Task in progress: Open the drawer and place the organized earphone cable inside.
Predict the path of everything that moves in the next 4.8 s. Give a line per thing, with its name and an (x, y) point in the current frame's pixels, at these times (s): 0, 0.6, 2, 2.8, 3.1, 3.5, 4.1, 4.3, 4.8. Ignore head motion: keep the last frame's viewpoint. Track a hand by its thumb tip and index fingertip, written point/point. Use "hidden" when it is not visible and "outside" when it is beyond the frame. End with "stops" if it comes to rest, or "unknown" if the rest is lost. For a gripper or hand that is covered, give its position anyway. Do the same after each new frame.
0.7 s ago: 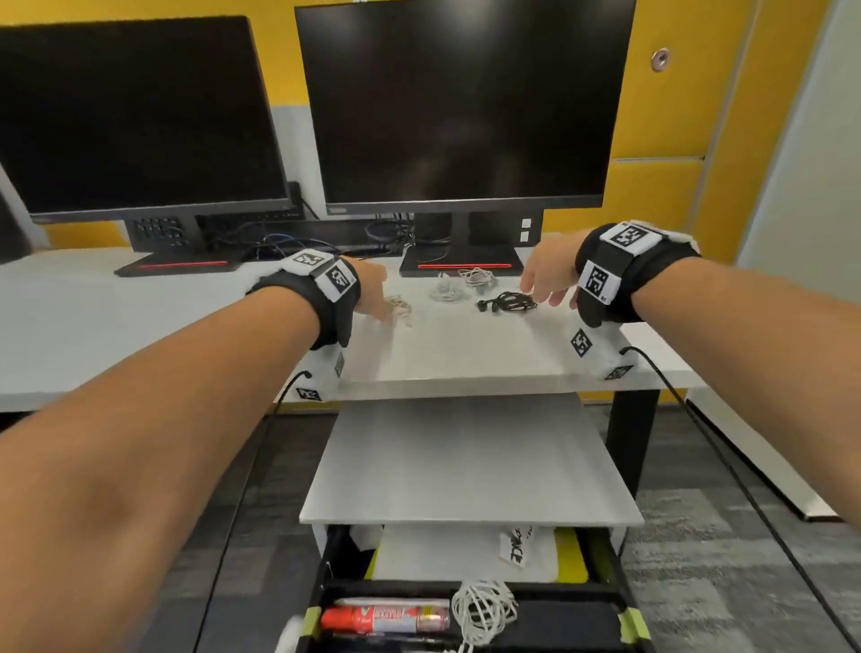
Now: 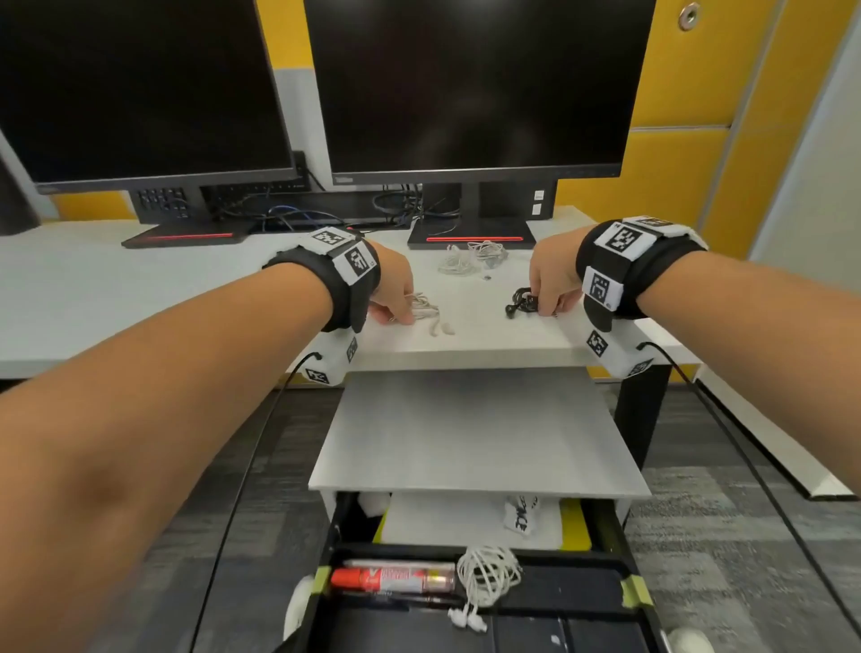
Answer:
beige coiled earphones: (424, 310) (403, 587) outside outside outside outside outside outside hidden
black coiled earphones: (523, 302) (439, 572) outside outside outside outside outside outside hidden
white coiled earphones: (459, 261) (459, 261) (459, 261) (465, 270) (467, 273) (432, 281) (456, 428) (497, 549) (527, 613)
grey-white coiled earphones: (488, 252) (488, 252) (488, 252) (488, 252) (489, 252) (489, 269) (510, 439) (539, 552) (585, 601)
left hand: (413, 317)/(391, 315) (396, 565)/(377, 550) (433, 349)/(430, 348) (467, 267)/(477, 261) (462, 280)/(464, 262) (445, 282)/(444, 277) (447, 408)/(454, 402) (481, 525)/(495, 530) (543, 602)/(533, 608)
right hand: (541, 312)/(542, 299) (467, 553)/(467, 541) (499, 353)/(485, 358) (513, 261)/(502, 240) (502, 266)/(491, 250) (508, 281)/(516, 274) (543, 452)/(551, 447) (572, 565)/(574, 559) (630, 617)/(620, 601)

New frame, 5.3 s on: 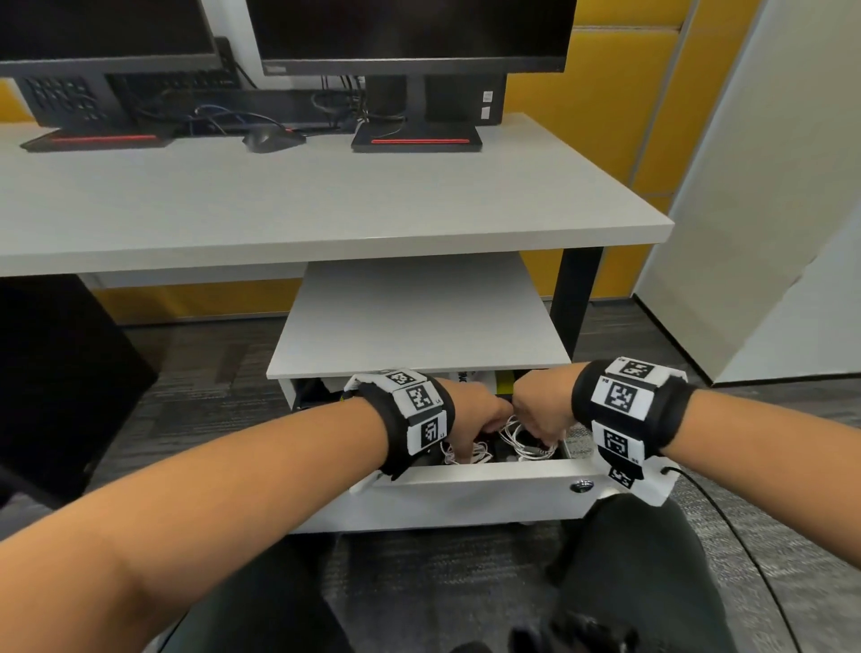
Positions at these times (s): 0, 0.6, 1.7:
white cabinet drawer: (455, 464) (455, 464) (418, 409)
left hand: (464, 453)/(478, 432) (465, 456)/(473, 444) (359, 425)/(361, 336)
right hand: (541, 435)/(539, 430) (532, 403)/(532, 414) (447, 418)/(445, 335)

